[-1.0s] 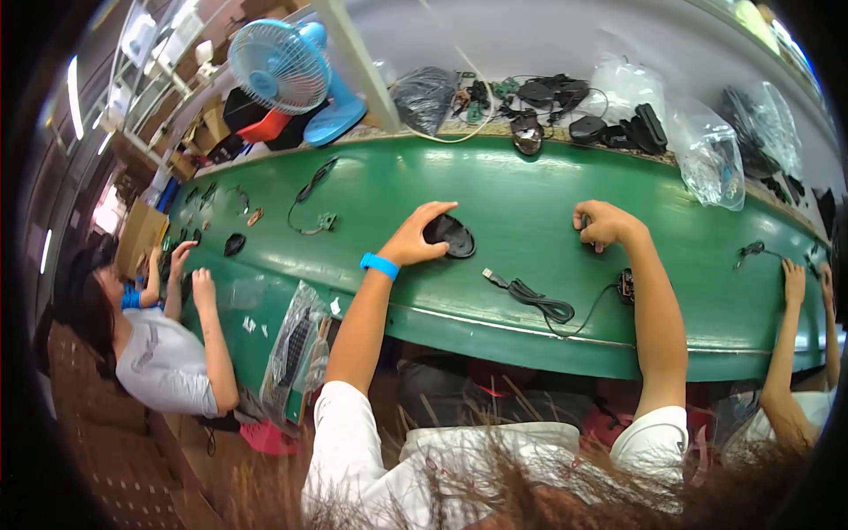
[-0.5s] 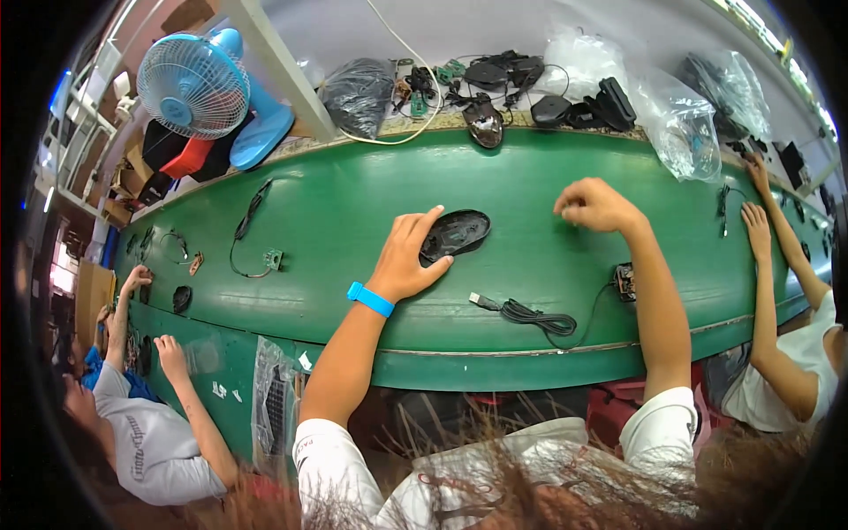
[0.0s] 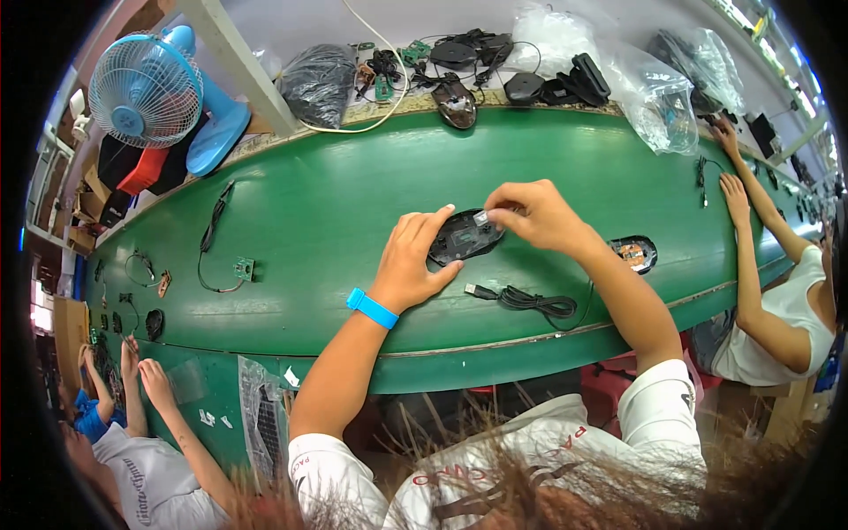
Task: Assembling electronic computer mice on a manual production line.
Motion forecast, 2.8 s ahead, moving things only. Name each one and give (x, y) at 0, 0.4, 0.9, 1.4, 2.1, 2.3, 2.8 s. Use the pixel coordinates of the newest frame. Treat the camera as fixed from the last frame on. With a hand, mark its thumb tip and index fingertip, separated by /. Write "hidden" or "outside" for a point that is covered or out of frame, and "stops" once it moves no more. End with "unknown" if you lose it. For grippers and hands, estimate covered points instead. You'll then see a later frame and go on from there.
black mouse bottom shell: (465, 236) (467, 240) (473, 237) (474, 236) (482, 224) stops
small clear plastic sensor lens: (481, 217) (467, 238) (478, 235) (477, 235) (482, 223) stops
green and brown circuit board with black cable: (245, 269) (245, 269) (245, 269) (245, 269) (245, 269) (261, 267) (308, 252)
left hand: (454, 262)/(451, 205) (461, 268)/(460, 216) (464, 269)/(471, 236) (467, 270)/(474, 232) (258, 258)/(244, 243) (270, 267)/(256, 255) (274, 235)/(288, 227)
right hand: (493, 217)/(489, 211) (478, 236)/(481, 231) (521, 207)/(525, 201) (522, 214)/(528, 206) (537, 193)/(524, 186) (543, 191)/(530, 187) (510, 208)/(493, 186)

